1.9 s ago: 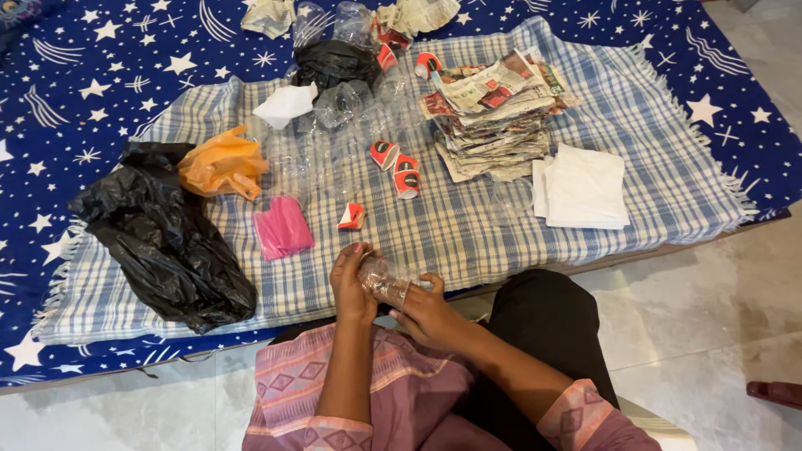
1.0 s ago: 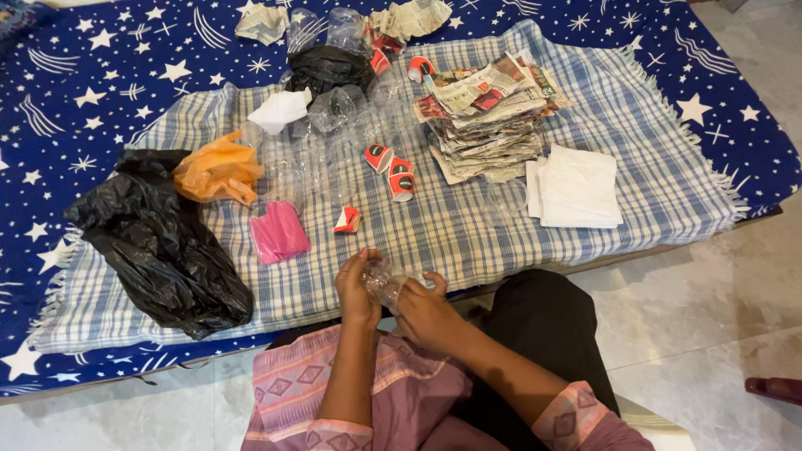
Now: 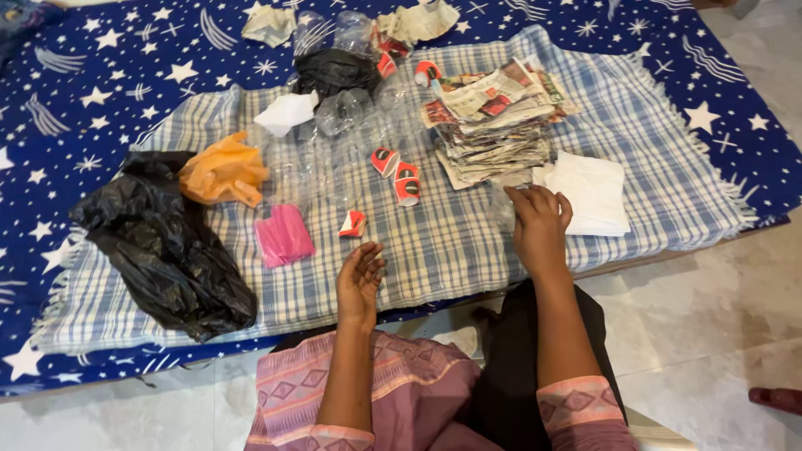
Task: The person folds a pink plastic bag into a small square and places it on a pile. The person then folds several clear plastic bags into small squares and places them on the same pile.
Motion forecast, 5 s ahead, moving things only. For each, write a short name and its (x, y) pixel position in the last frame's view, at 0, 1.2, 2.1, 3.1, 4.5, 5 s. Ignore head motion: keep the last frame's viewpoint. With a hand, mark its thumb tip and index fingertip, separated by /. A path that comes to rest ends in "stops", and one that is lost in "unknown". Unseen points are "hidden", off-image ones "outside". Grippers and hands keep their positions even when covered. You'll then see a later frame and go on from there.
clear plastic cup: hidden (321, 179) (356, 200) (395, 273) (404, 276) (408, 279)
left hand: (355, 254)/(371, 246) (336, 192)/(302, 174) (369, 207)/(360, 205) (376, 261)/(385, 257) (383, 253)/(390, 254) (391, 254)/(395, 252)
right hand: (520, 212)/(509, 189) (426, 260)/(425, 234) (428, 263)/(427, 236) (404, 291)/(398, 267) (406, 311)/(395, 269) (402, 311)/(394, 269)

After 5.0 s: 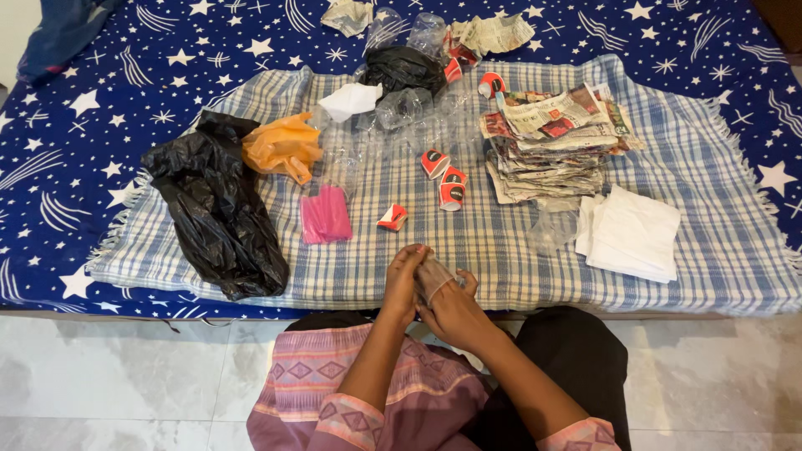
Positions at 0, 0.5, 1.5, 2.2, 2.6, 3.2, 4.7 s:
clear plastic cup: (432, 278) (435, 275) (443, 270) (439, 272) (436, 270) (457, 246) (549, 224)
left hand: (419, 251)/(424, 250) (408, 243)/(428, 248) (418, 248)/(434, 237) (414, 243)/(431, 240) (414, 242)/(429, 237) (385, 238)/(402, 231) (364, 190)/(351, 180)
right hand: (420, 308)/(421, 266) (420, 305)/(421, 267) (433, 293)/(428, 260) (431, 300)/(432, 258) (431, 300)/(441, 251) (483, 266)/(476, 255) (538, 230)/(555, 208)

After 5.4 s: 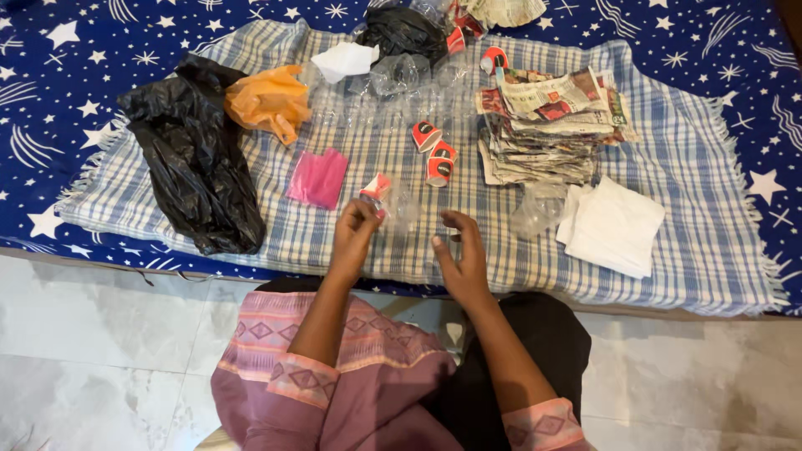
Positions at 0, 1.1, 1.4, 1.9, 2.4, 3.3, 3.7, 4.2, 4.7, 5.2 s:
clear plastic cup: (393, 208) (408, 253) (406, 260) (404, 262) (404, 259) (396, 258) (554, 197) (548, 208) (538, 214) (538, 214)
left hand: (381, 216)/(369, 219) (380, 224)/(401, 233) (364, 217)/(392, 236) (359, 219)/(387, 233) (384, 226)/(400, 233) (381, 226)/(394, 229) (373, 222)/(391, 223) (353, 211)/(368, 212) (355, 201)/(368, 200) (379, 195)/(388, 191)
right hand: (436, 239)/(446, 213) (417, 266)/(402, 251) (397, 297)/(400, 252) (401, 289)/(392, 258) (405, 290)/(399, 259) (404, 290)/(395, 268) (561, 229)/(565, 203) (553, 223)/(554, 196) (505, 207)/(522, 181) (443, 148)/(469, 126)

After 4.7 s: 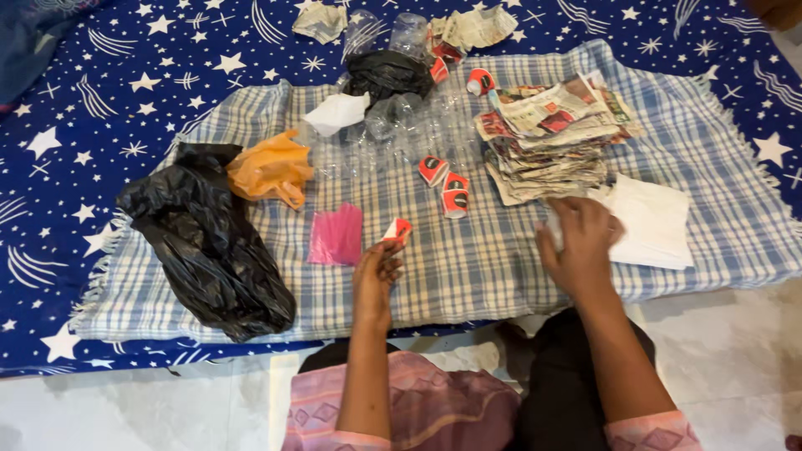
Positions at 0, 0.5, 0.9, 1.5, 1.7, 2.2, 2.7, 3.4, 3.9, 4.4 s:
clear plastic cup: (459, 145) (461, 147) (436, 217) (451, 309) (458, 305) (453, 312) (439, 306) (440, 309) (448, 311) (456, 315)
left hand: (378, 248)/(390, 244) (401, 238)/(408, 231) (406, 240)/(402, 222) (429, 265)/(440, 262) (439, 271)/(452, 273) (431, 266)/(443, 269) (421, 267)/(428, 269) (417, 272)/(429, 273) (433, 278)/(439, 279) (436, 275)/(449, 282)
right hand: (537, 228)/(549, 199) (451, 175)/(472, 149) (467, 258)/(458, 215) (444, 328)/(452, 295) (459, 311)/(448, 290) (469, 305)/(443, 287) (439, 343)/(426, 308) (436, 347)/(426, 309) (443, 340)/(435, 319) (439, 344)/(433, 303)

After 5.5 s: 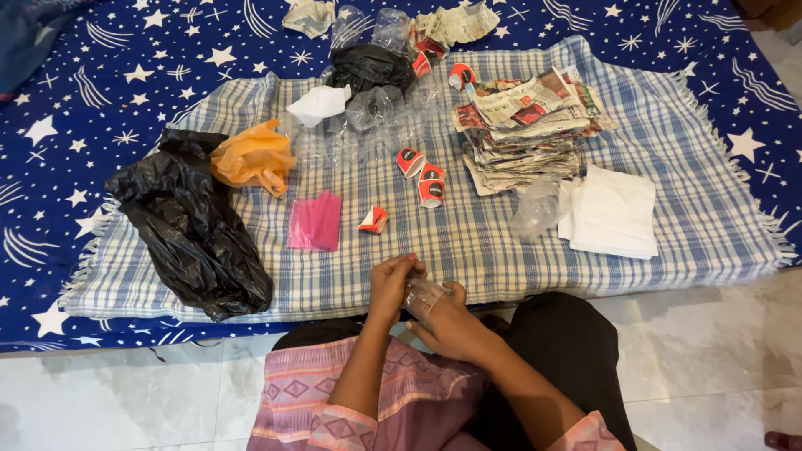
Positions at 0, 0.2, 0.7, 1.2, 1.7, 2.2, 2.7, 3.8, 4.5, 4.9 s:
clear plastic cup: (424, 298) (421, 297) (414, 285) (514, 206) (551, 197) (539, 206) stops
clear plastic cup: hidden hidden hidden hidden hidden hidden hidden (351, 117) (367, 140) (382, 196)
left hand: (410, 255)/(420, 267) (409, 255)/(417, 265) (397, 251)/(406, 259) (373, 244)/(381, 251) (380, 244)/(389, 253) (385, 249)/(394, 256) (397, 228)/(383, 215) (373, 156)/(357, 91) (360, 158)/(367, 137) (379, 202)/(392, 187)
right hand: (410, 327)/(404, 299) (411, 329)/(402, 302) (413, 317)/(410, 297) (526, 225)/(516, 219) (571, 203)/(567, 191) (538, 215)/(535, 200) (468, 246)/(470, 226) (432, 249)/(435, 224) stops

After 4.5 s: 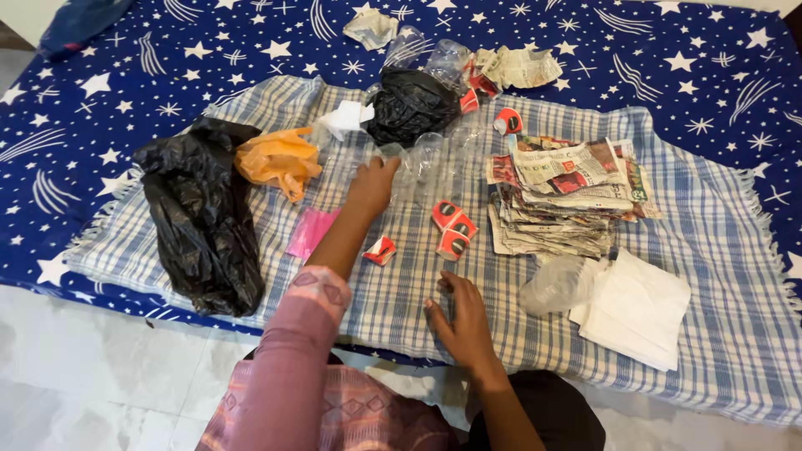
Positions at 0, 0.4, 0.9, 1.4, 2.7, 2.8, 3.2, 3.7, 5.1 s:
clear plastic cup: (392, 168) (391, 233) (398, 292) (412, 292) (401, 332) (402, 332) (420, 310) (404, 327) (399, 327)
left hand: (381, 184)/(394, 165) (387, 237)/(403, 225) (374, 308)/(377, 288) (403, 311)/(378, 278) (374, 286)/(381, 288) (376, 286)/(383, 289) (418, 323)/(414, 282) (385, 286)/(398, 289) (382, 288)/(398, 290)
right hand: (429, 303)/(444, 273) (426, 306)/(440, 275) (414, 322)/(432, 281) (420, 318)/(432, 290) (433, 328)/(436, 331) (435, 327)/(435, 326) (450, 307)/(448, 306) (391, 357)/(386, 326) (387, 363)/(380, 322)

